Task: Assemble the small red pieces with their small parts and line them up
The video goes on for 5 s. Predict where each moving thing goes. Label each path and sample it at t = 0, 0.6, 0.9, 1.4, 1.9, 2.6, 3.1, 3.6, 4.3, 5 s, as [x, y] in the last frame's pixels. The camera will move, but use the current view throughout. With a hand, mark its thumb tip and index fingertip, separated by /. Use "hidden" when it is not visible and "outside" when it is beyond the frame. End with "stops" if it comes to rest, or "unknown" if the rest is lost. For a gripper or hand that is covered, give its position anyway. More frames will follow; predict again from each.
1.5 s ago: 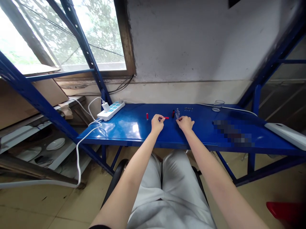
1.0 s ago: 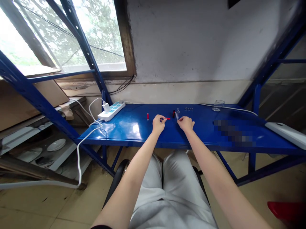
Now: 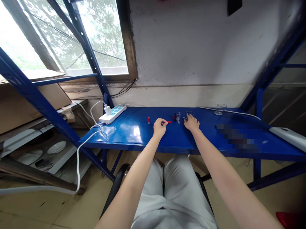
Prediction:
small clear tube: hidden [183, 119] [183, 119] [172, 119] [172, 119] [171, 120] [171, 121] [170, 121] [171, 121] hidden
left hand: [166, 122]/[166, 123] [166, 123]/[166, 123] [166, 122]/[166, 123] [163, 121]/[163, 121] [163, 120]/[162, 120] [163, 121]/[163, 117] [163, 121]/[164, 117] [162, 119]/[164, 118] [164, 120]/[164, 118] [167, 119]/[167, 119]
right hand: [185, 119]/[186, 116] [182, 118]/[182, 117] [183, 118]/[183, 119] [175, 116]/[176, 117] [175, 118]/[176, 119] [171, 120]/[174, 121] [172, 121]/[172, 122] stops

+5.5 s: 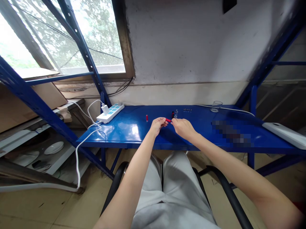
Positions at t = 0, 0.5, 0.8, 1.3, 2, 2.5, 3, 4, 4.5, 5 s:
small red sleeve: [168, 120] [168, 120] [165, 119] [166, 120] [165, 120] [165, 120] [165, 120] [163, 118] stops
small clear tube: hidden hidden [169, 120] [193, 108] [181, 114] stops
small clear tube: hidden hidden hidden [176, 118] [176, 118] [176, 118] [175, 118] [175, 119] [169, 122] [168, 122]
left hand: [166, 118]/[167, 120] [167, 118]/[167, 120] [164, 117]/[164, 119] [164, 118]/[164, 119] [163, 118]/[164, 119] [164, 118]/[164, 119] [164, 118]/[164, 119] [161, 117]/[160, 118] stops
right hand: [173, 123]/[173, 124] [173, 122]/[173, 123] [178, 122]/[176, 123] [190, 113]/[192, 113] [179, 119]/[180, 119] [179, 120]/[182, 119] [175, 121]/[178, 122] [177, 123]/[178, 125] [172, 125]/[172, 126] [172, 125]/[172, 125]

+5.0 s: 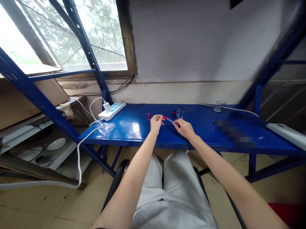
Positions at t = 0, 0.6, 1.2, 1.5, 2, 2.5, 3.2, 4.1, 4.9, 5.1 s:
small red sleeve: [164, 118] [172, 119] [161, 109] [154, 116] stops
small clear tube: [170, 120] [175, 120] [162, 113] [154, 119] stops
left hand: [163, 115]/[163, 116] [169, 118]/[169, 117] [160, 108]/[161, 107] [153, 113]/[153, 113] [151, 113]/[152, 114] [152, 114]/[152, 114] [159, 110]/[159, 107] [174, 117]/[176, 113] [162, 118]/[161, 117] [163, 118]/[162, 118]
right hand: [174, 124]/[174, 124] [177, 121]/[176, 121] [176, 122]/[174, 118] [176, 122]/[174, 120] [177, 123]/[174, 121] [177, 122]/[174, 121] [179, 124]/[177, 125] [183, 122]/[181, 123] [181, 120]/[180, 118] [182, 121]/[179, 117]

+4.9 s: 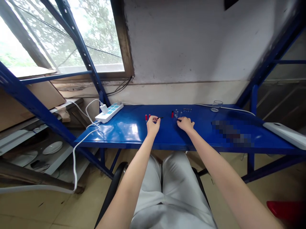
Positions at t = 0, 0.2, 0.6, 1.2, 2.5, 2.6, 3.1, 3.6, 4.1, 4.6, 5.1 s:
small black sleeve: [161, 118] [161, 119] [163, 119] [163, 119] [166, 118] [167, 118] [167, 119] [167, 121] [168, 119] [157, 113] [153, 117]
small clear tube: [176, 116] [176, 117] [176, 117] [169, 116] [169, 119] [170, 119] [169, 120] [165, 119] [161, 118] [157, 117] [153, 120]
left hand: [160, 119]/[158, 119] [161, 120]/[159, 120] [162, 121]/[160, 120] [161, 120]/[160, 120] [164, 124]/[165, 115] [164, 124]/[165, 115] [164, 121]/[165, 117] [165, 122]/[164, 120] [165, 119]/[165, 119] [156, 111]/[158, 112] [154, 115]/[153, 116]
right hand: [179, 121]/[178, 119] [179, 122]/[177, 118] [179, 121]/[176, 118] [172, 120]/[172, 123] [170, 122]/[167, 124] [170, 121]/[167, 123] [169, 123]/[167, 125] stops

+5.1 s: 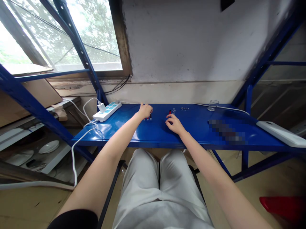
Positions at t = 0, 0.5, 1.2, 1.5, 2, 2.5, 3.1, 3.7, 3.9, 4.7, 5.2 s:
small red sleeve: [170, 113] [170, 113] [170, 113] [170, 113] [170, 113] hidden hidden [166, 119] stops
left hand: [152, 113]/[151, 114] [150, 114]/[150, 114] [153, 114]/[152, 115] [153, 113]/[152, 115] [163, 113]/[166, 113] [171, 119]/[170, 109] [169, 115]/[170, 115] [164, 118]/[164, 118] stops
right hand: [167, 122]/[166, 125] [167, 122]/[166, 125] [167, 122]/[166, 125] [167, 122]/[166, 125] [179, 115]/[176, 118] [181, 115]/[178, 116] [176, 119]/[175, 119] [171, 119]/[171, 116] [171, 118]/[171, 116] [174, 115]/[174, 117] [176, 114]/[175, 116]

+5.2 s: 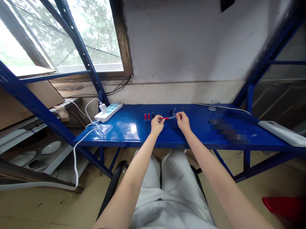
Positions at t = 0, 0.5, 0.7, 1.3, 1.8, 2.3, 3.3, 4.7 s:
small red sleeve: [166, 119] [168, 117] [171, 116] [170, 118] [171, 118] [174, 117] [157, 116] [157, 117]
small clear tube: [172, 118] [173, 116] [175, 116] [173, 118] [174, 119] [168, 119] [157, 119] [157, 119]
left hand: [164, 119]/[163, 119] [164, 118]/[165, 117] [166, 120]/[168, 114] [167, 118]/[166, 117] [169, 118]/[168, 118] [171, 116]/[173, 116] [158, 114]/[159, 114] [155, 114]/[157, 114]

